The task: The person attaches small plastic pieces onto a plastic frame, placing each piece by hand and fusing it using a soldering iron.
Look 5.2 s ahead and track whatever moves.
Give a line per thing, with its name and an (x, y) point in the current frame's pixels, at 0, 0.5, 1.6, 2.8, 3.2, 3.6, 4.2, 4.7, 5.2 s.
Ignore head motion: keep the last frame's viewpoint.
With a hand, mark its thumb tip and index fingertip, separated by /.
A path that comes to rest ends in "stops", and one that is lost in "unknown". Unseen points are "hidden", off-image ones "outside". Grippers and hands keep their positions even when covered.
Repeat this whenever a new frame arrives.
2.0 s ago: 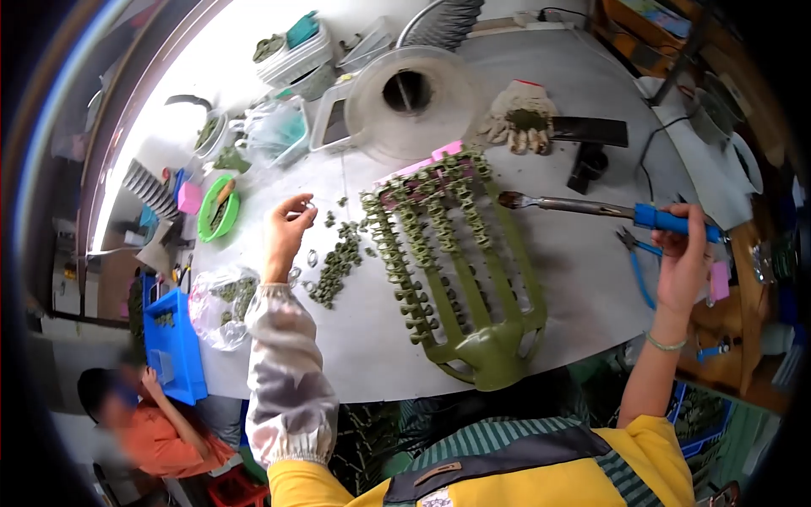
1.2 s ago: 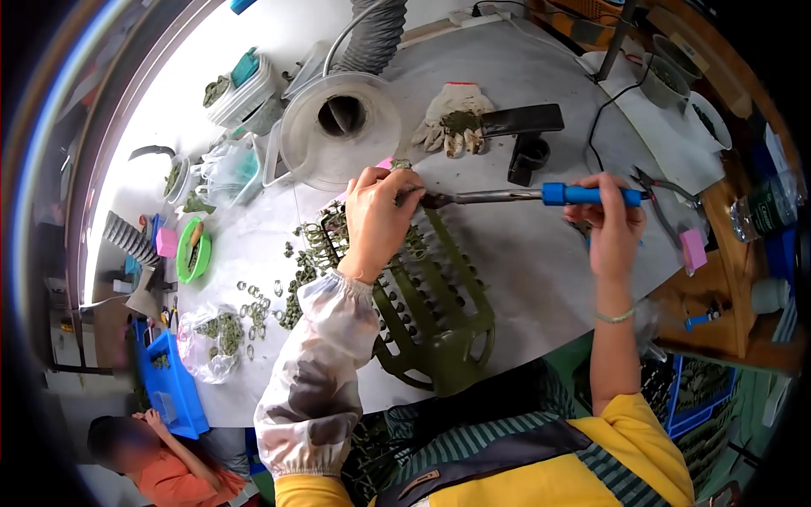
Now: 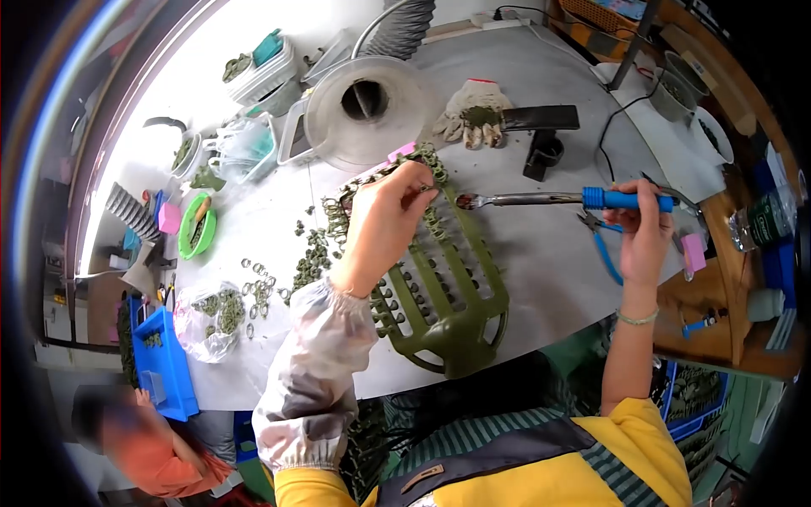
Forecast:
blue-handled soldering iron: (568, 199) (560, 190) (578, 212) (582, 216) (584, 216) (580, 214) (573, 208) (582, 223) (583, 224)
green plastic ring: (424, 188) (442, 185) hidden hidden hidden hidden hidden hidden hidden
green plastic ring: hidden hidden hidden hidden (255, 265) (404, 208) (464, 207) hidden hidden
left hand: (429, 196)/(425, 184) (453, 185)/(452, 174) (323, 232)/(322, 221) (262, 229)/(257, 226) (251, 263)/(249, 257) (385, 220)/(388, 204) (463, 209)/(466, 198) (260, 245)/(255, 247) (254, 251)/(256, 245)
right hand: (644, 187)/(626, 189) (627, 177)/(609, 182) (661, 202)/(642, 203) (668, 199)/(649, 202) (675, 203)/(655, 203) (662, 200)/(642, 203) (642, 193)/(624, 198) (669, 204)/(651, 208) (674, 208)/(655, 210)

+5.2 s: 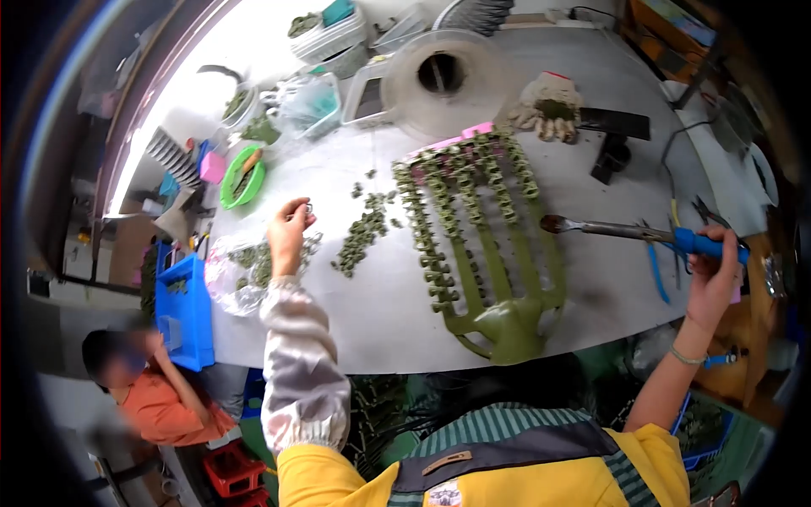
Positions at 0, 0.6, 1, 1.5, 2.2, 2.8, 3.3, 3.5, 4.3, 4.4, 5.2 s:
blue-handled soldering iron: (648, 233) (647, 228) (647, 229) (654, 251) (659, 273) (650, 278) (647, 288) (649, 292) (626, 300) (618, 298) (609, 305)
pile of small green plastic pieces: (362, 234) (362, 234) (362, 234) (367, 224) (359, 278) (352, 280) (362, 296) stops
green plastic ring: (309, 209) (547, 207) (545, 206) hidden hidden hidden hidden hidden hidden hidden hidden
small green plastic piece: hidden hidden hidden hidden hidden hidden hidden hidden (381, 261) (378, 271) (378, 307)
left hand: (307, 206)/(310, 201) (543, 210)/(547, 200) (543, 208)/(549, 197) (371, 231)/(355, 203) (369, 196)/(368, 176) (354, 290)/(339, 260) (374, 266)/(372, 251) (390, 246)/(391, 235) (376, 261)/(380, 255) (371, 276)/(376, 268) (374, 315)/(367, 289)
right hand: (730, 235)/(713, 233) (713, 230)/(698, 225) (715, 229)/(698, 227) (736, 250)/(722, 251) (749, 282)/(734, 278) (742, 282)/(726, 282) (743, 296)/(727, 294) (744, 299)/(728, 296) (730, 296)/(708, 297) (725, 293)/(702, 295) (716, 302)/(693, 302)

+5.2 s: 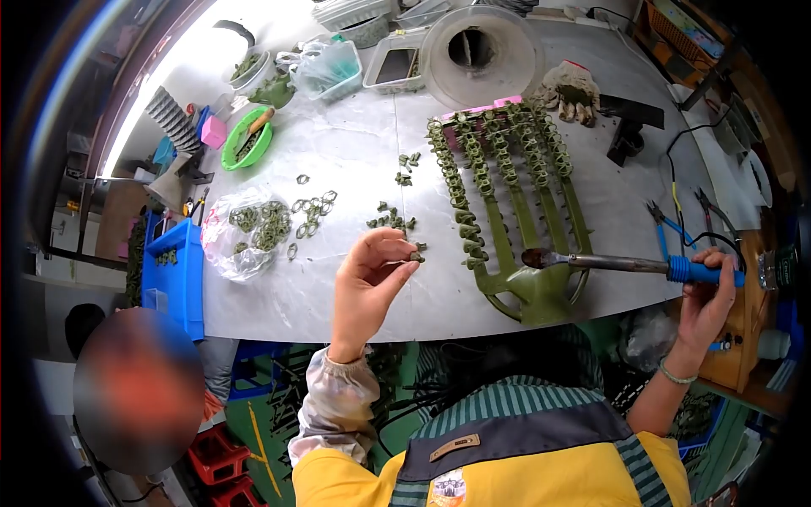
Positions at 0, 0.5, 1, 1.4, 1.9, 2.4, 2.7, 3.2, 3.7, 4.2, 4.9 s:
blue-handled soldering iron: (637, 265) (625, 248) (608, 227) (615, 228) (612, 249) (613, 251) (613, 250) (617, 246) (615, 237) (622, 236) (621, 256)
small green plastic piece: (417, 257) (472, 226) (505, 205) (507, 204) hidden hidden hidden hidden hidden hidden hidden
small green plastic piece: hidden hidden hidden hidden hidden (392, 183) (396, 204) (444, 223) (507, 217) (513, 215) hidden
left hand: (412, 266)/(407, 236) (461, 235)/(466, 222) (497, 207)/(502, 196) (499, 207)/(504, 196) (393, 173)/(388, 174) (390, 188)/(388, 181) (383, 206)/(389, 197) (436, 227)/(440, 214) (499, 221)/(503, 212) (506, 221)/(511, 213) (374, 205)/(376, 196)
right hand: (730, 262)/(710, 263) (711, 252)/(692, 251) (677, 227)/(656, 227) (680, 228)/(661, 228) (697, 236)/(676, 242) (702, 239)/(681, 247) (703, 240)/(683, 248) (702, 241)/(682, 244) (686, 233)/(667, 234) (687, 231)/(668, 233) (706, 245)/(685, 250)

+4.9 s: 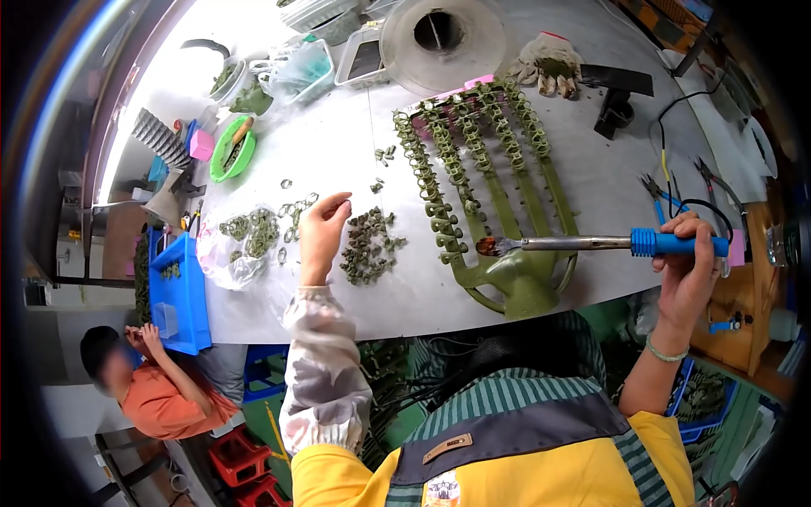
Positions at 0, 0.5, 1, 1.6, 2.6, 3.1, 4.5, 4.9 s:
blue-handled soldering iron: (606, 242) (613, 244) (617, 243) (599, 229) (617, 250) (623, 249) (613, 259) (619, 254)
small green plastic piece: (350, 199) (359, 218) (390, 218) (480, 227) hidden hidden hidden hidden
left hand: (349, 205)/(351, 196) (352, 226)/(354, 211) (384, 229)/(389, 210) (474, 229)/(478, 221) (376, 191)/(374, 184) (381, 201)/(382, 190) (386, 241)/(382, 232) (376, 248)/(379, 236)
right hand: (704, 226)/(680, 232) (709, 231)/(687, 236) (709, 234)/(687, 236) (678, 217)/(657, 220) (711, 233)/(687, 237) stops

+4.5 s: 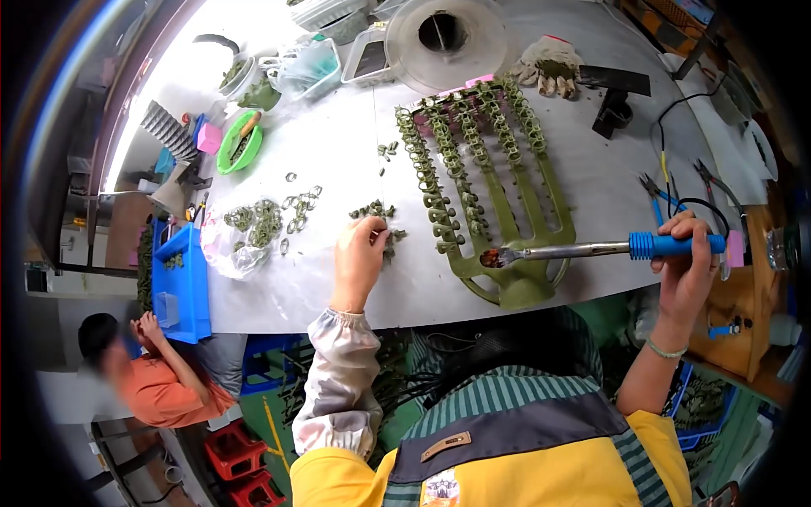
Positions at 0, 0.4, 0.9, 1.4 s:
small green plastic piece: (384, 231) (381, 230) (388, 240) (473, 245)
left hand: (385, 231)/(382, 223) (374, 235)/(378, 225) (379, 250)/(384, 233) (465, 252)/(470, 238)

